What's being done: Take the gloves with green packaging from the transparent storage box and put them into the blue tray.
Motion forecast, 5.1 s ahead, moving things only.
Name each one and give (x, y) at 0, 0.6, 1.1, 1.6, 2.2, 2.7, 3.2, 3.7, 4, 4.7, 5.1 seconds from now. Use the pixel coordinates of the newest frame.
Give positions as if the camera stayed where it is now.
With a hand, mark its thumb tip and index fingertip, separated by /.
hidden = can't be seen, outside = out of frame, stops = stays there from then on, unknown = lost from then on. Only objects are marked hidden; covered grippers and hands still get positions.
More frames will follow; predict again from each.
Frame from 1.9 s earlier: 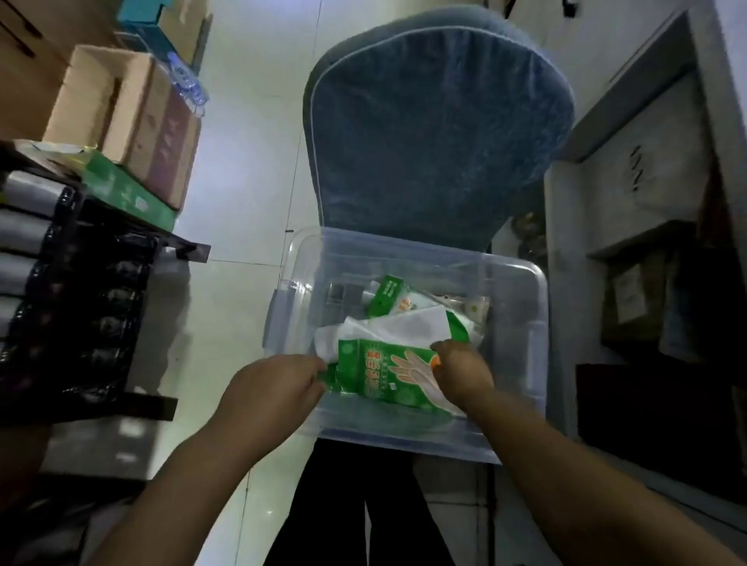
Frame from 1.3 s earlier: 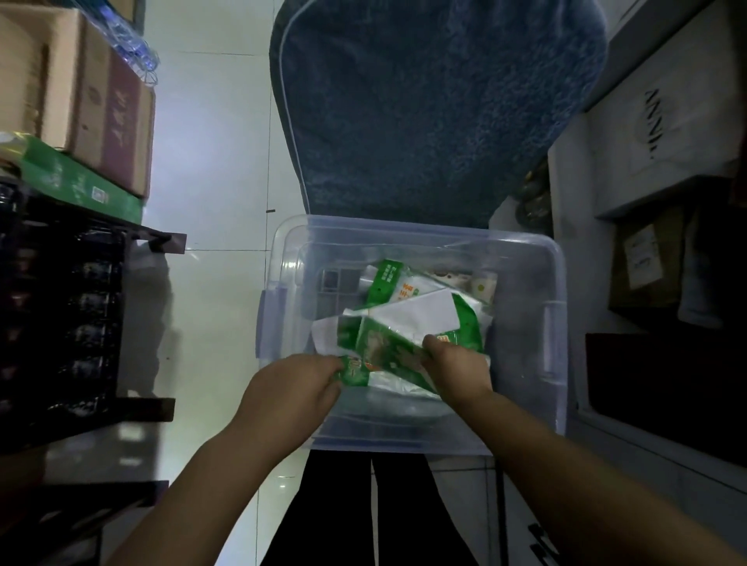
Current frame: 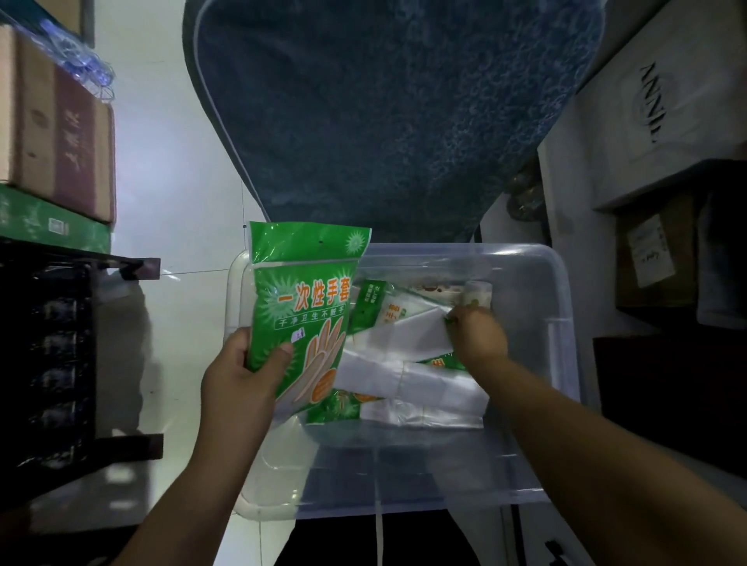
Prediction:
green disposable glove packet: (303, 317) (317, 336) (369, 350) (571, 303) hidden hidden hidden hidden hidden hidden hidden
green disposable glove packet: (399, 309) (406, 320) (513, 278) (668, 317) hidden hidden hidden hidden hidden hidden hidden
left hand: (287, 342)/(288, 342) (295, 365)/(299, 360) (353, 357)/(360, 353) (673, 390)/(650, 353) unknown
right hand: (453, 320)/(451, 318) (457, 330)/(457, 329) (535, 352)/(544, 363) (647, 498)/(631, 426) unknown

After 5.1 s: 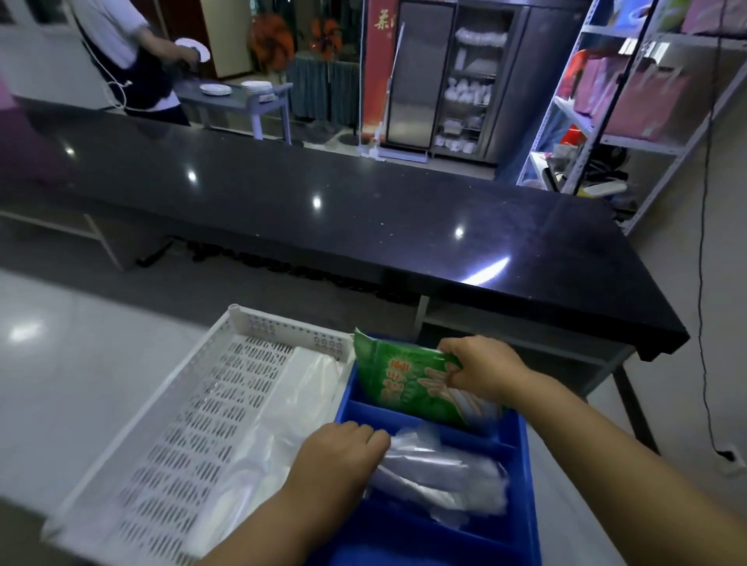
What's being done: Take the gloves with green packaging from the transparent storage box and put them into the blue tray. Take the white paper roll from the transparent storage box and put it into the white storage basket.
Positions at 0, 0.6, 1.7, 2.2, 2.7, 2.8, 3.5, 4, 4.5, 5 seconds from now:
green disposable glove packet: (420, 380) (416, 375) (436, 367) (436, 367) (436, 367) (436, 367) (436, 367) (436, 367) (436, 367) hidden
folded clear plastic gloves: (391, 453) (392, 448) (422, 409) (443, 373) (432, 405) (433, 405) (427, 405) (432, 416) (432, 416) hidden
left hand: (353, 488)/(367, 470) (356, 487)/(370, 472) (399, 440)/(410, 418) (385, 415)/(404, 399) (390, 387)/(399, 390) (389, 388)/(402, 381) (379, 385)/(395, 379) (297, 392)/(305, 391) (72, 564)/outside outside
right hand: (444, 378)/(440, 364) (425, 369)/(426, 336) (436, 417)/(426, 380) (475, 398)/(477, 401) (464, 405)/(460, 381) (472, 416)/(463, 390) (468, 395)/(458, 389) (370, 390)/(366, 391) (191, 471)/(178, 466) outside

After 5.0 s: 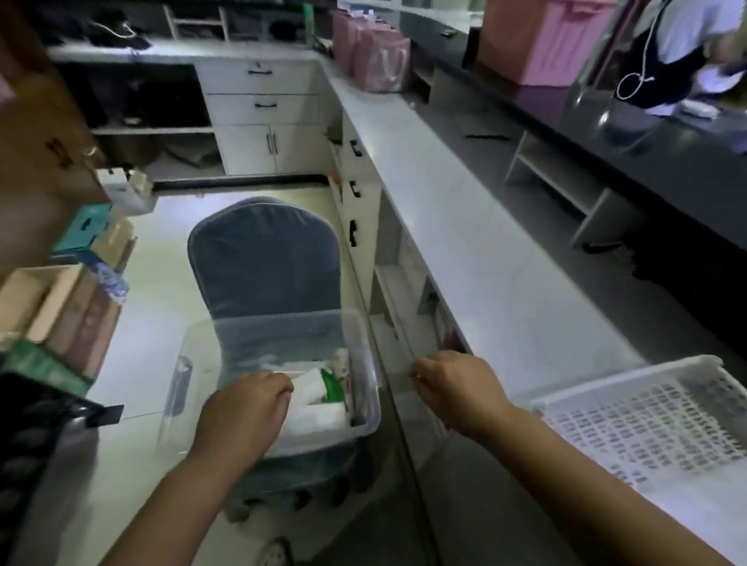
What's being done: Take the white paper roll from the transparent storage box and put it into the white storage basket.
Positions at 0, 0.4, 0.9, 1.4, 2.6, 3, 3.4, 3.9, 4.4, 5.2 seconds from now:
banded bundle of white bags: (309, 419) (309, 419) (309, 419) (274, 433) (146, 382) (149, 379) (163, 357) (242, 276) (398, 289) hidden
banded bundle of white bags: (301, 389) (301, 389) (301, 389) (301, 389) (266, 402) (268, 411) (270, 353) (281, 307) (430, 300) (689, 432)
left hand: (285, 388)/(294, 390) (168, 353)/(177, 356) (179, 358)/(186, 364) (190, 390)/(196, 390) (148, 367)/(140, 363) (149, 368)/(143, 364) (154, 339)/(153, 335) (248, 273)/(255, 281) (404, 242)/(420, 251) (695, 428)/(705, 392)
right hand: (413, 375)/(416, 381) (291, 349)/(296, 356) (286, 379)/(282, 382) (278, 412)/(277, 407) (259, 388)/(260, 379) (268, 401)/(269, 393) (264, 353)/(270, 347) (272, 298)/(280, 291) (422, 284)/(450, 268) (711, 436)/(710, 411)

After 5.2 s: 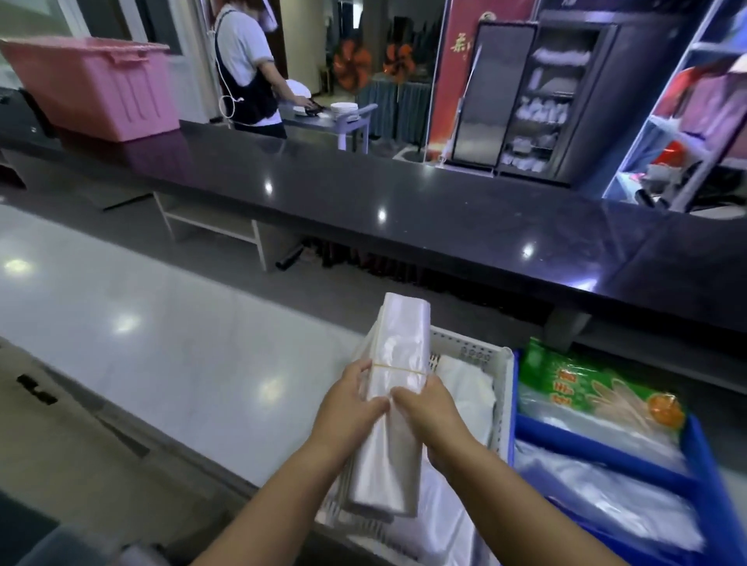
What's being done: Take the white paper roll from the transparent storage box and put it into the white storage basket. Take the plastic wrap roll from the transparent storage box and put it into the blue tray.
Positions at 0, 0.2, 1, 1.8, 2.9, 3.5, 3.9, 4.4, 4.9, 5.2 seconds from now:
banded bundle of white bags: hidden hidden (371, 411) (376, 390) (376, 390) (376, 390) (376, 390) (376, 390) hidden hidden
banded bundle of white bags: (392, 397) (388, 402) (456, 414) (377, 400) (416, 425) (403, 423) (403, 423) (403, 423) hidden hidden
loose stack of white bags: (455, 449) (455, 449) (455, 449) (455, 449) (476, 453) (458, 459) (439, 435) (439, 435) (439, 435) hidden
left hand: (386, 402)/(379, 362) (372, 400)/(371, 362) (407, 421)/(422, 386) (372, 387)/(377, 379) (410, 428)/(411, 381) (395, 443)/(409, 399) (369, 432)/(375, 420) (157, 533)/(164, 521) outside outside
right hand: (398, 397)/(389, 375) (399, 417)/(387, 405) (463, 401)/(469, 389) (423, 402)/(416, 407) (465, 418)/(461, 401) (421, 414)/(444, 402) (437, 419)/(425, 408) (234, 486)/(223, 481) outside outside

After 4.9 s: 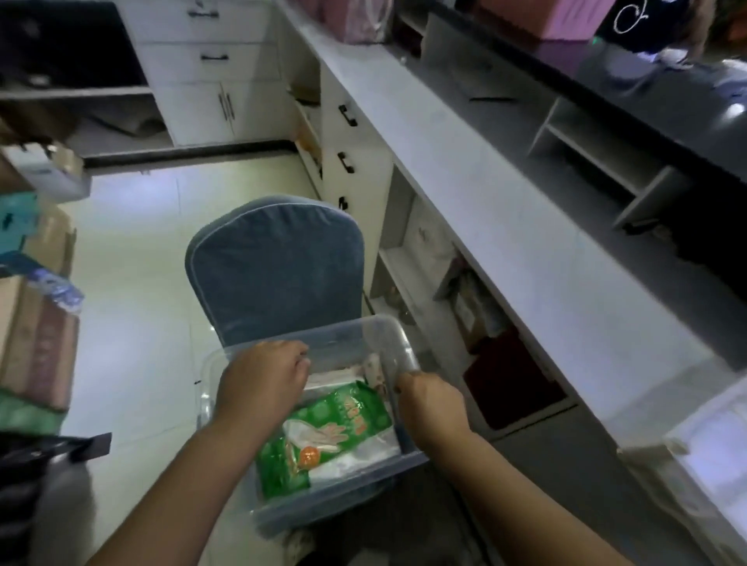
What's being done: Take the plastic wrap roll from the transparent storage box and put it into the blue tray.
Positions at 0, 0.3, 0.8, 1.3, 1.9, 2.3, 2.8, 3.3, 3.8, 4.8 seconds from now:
green disposable glove packet: (329, 432) (329, 432) (329, 432) (320, 424) (303, 404) (310, 431) (313, 425) (316, 445) stops
labelled plastic wrap roll: hidden hidden hidden (325, 402) (325, 402) (332, 410) (321, 397) (298, 382) (288, 395) (318, 372)
labelled plastic wrap roll: (375, 376) (375, 376) (375, 376) (375, 376) (375, 376) (375, 376) (375, 376) (372, 388) (370, 387) (387, 362)
left hand: (305, 355)/(309, 346) (228, 377)/(238, 368) (238, 406)/(242, 395) (271, 412)/(272, 402) (302, 410)/(303, 400) (304, 417)/(305, 409) (322, 400)/(299, 367) (292, 386)/(282, 369) (281, 401)/(270, 383) (306, 379)/(303, 354)
right hand: (402, 389)/(399, 389) (359, 418)/(357, 418) (339, 403)/(333, 401) (342, 402)/(338, 399) (342, 393)/(344, 397) (336, 429)/(346, 413) (327, 422)/(328, 396) (357, 359)/(359, 343) (378, 397)/(371, 389) (399, 370)/(419, 361)

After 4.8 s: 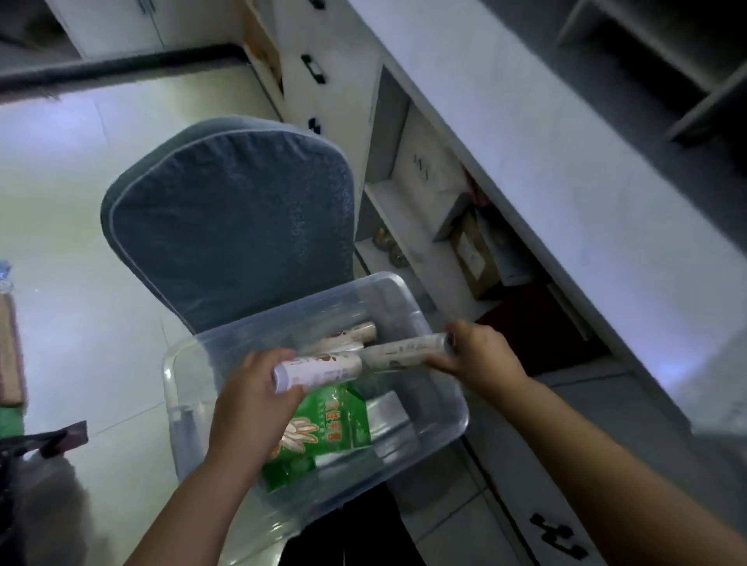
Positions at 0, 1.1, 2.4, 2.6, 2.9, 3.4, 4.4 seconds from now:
labelled plastic wrap roll: (317, 371) outside outside outside outside outside outside
labelled plastic wrap roll: (409, 351) outside hidden hidden hidden hidden hidden
left hand: (304, 385)/(295, 353) outside outside outside outside outside outside
right hand: (422, 357)/(445, 341) outside outside outside unknown

